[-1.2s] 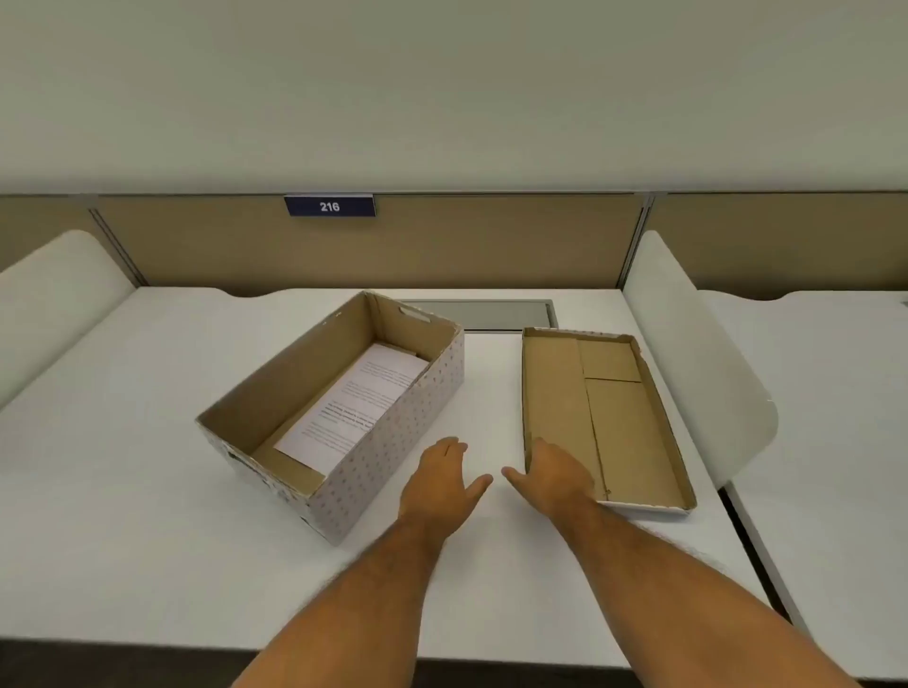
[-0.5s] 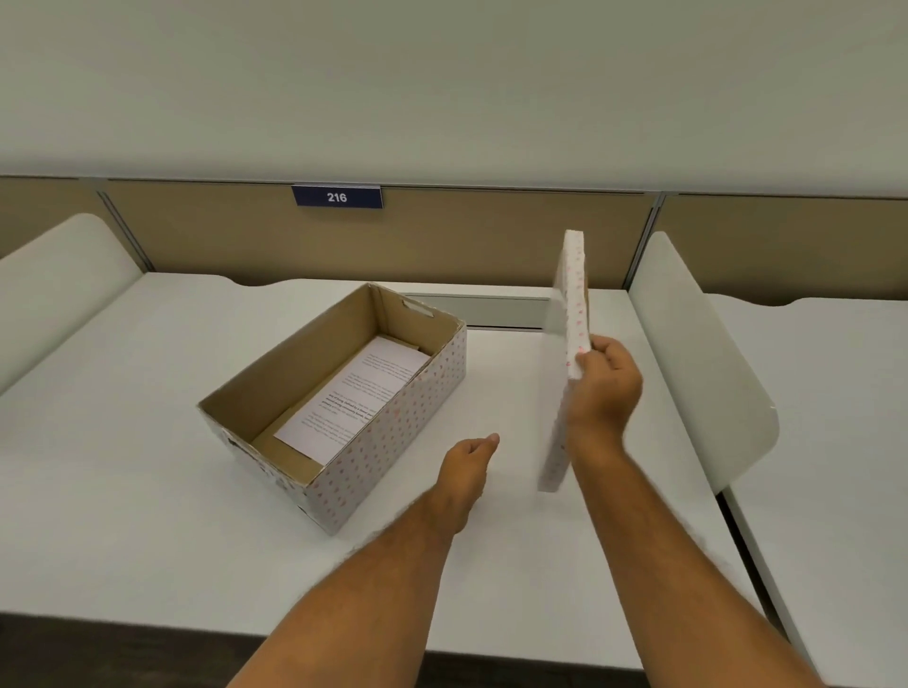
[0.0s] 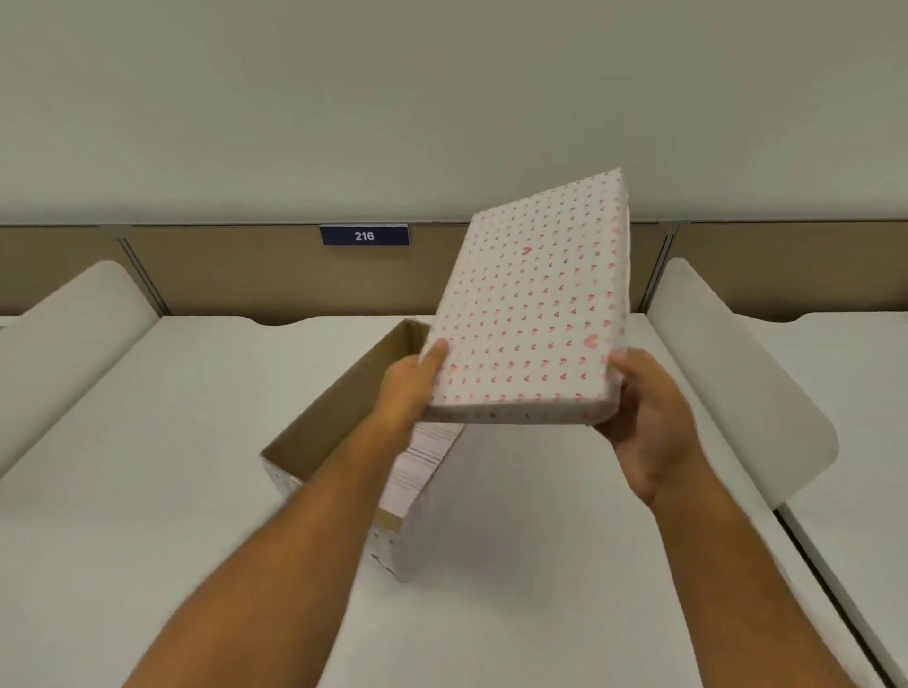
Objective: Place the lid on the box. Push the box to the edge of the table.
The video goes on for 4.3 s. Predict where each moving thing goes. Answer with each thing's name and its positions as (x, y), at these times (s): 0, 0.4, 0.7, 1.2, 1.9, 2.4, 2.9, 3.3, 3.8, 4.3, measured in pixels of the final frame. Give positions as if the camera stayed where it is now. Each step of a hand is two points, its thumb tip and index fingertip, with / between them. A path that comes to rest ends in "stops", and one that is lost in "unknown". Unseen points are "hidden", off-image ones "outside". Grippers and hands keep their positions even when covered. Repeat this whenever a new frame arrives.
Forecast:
heart-patterned box lid: (533, 304) (396, 399) (393, 412) (399, 416) (405, 415) (410, 419) (409, 422) (330, 395) (143, 322) (133, 318)
patterned cardboard box: (366, 447) (366, 447) (366, 447) (366, 447) (366, 447) (390, 554) (398, 556) (330, 530) (176, 451) (181, 440)
left hand: (444, 342)/(449, 369) (317, 387)/(304, 404) (315, 412)/(303, 424) (341, 408)/(333, 380) (374, 398)/(355, 365) (375, 396)/(356, 368) (359, 391)/(344, 371) (260, 379)/(255, 349) (90, 324)/(80, 308) (91, 327)/(81, 320)
right hand: (613, 358)/(588, 349) (406, 466)/(419, 499) (398, 489)/(419, 518) (403, 469)/(451, 428) (414, 433)/(461, 402) (419, 436)/(470, 397) (424, 431)/(468, 398) (335, 398)/(373, 379) (151, 329)/(198, 311) (143, 336)/(178, 324)

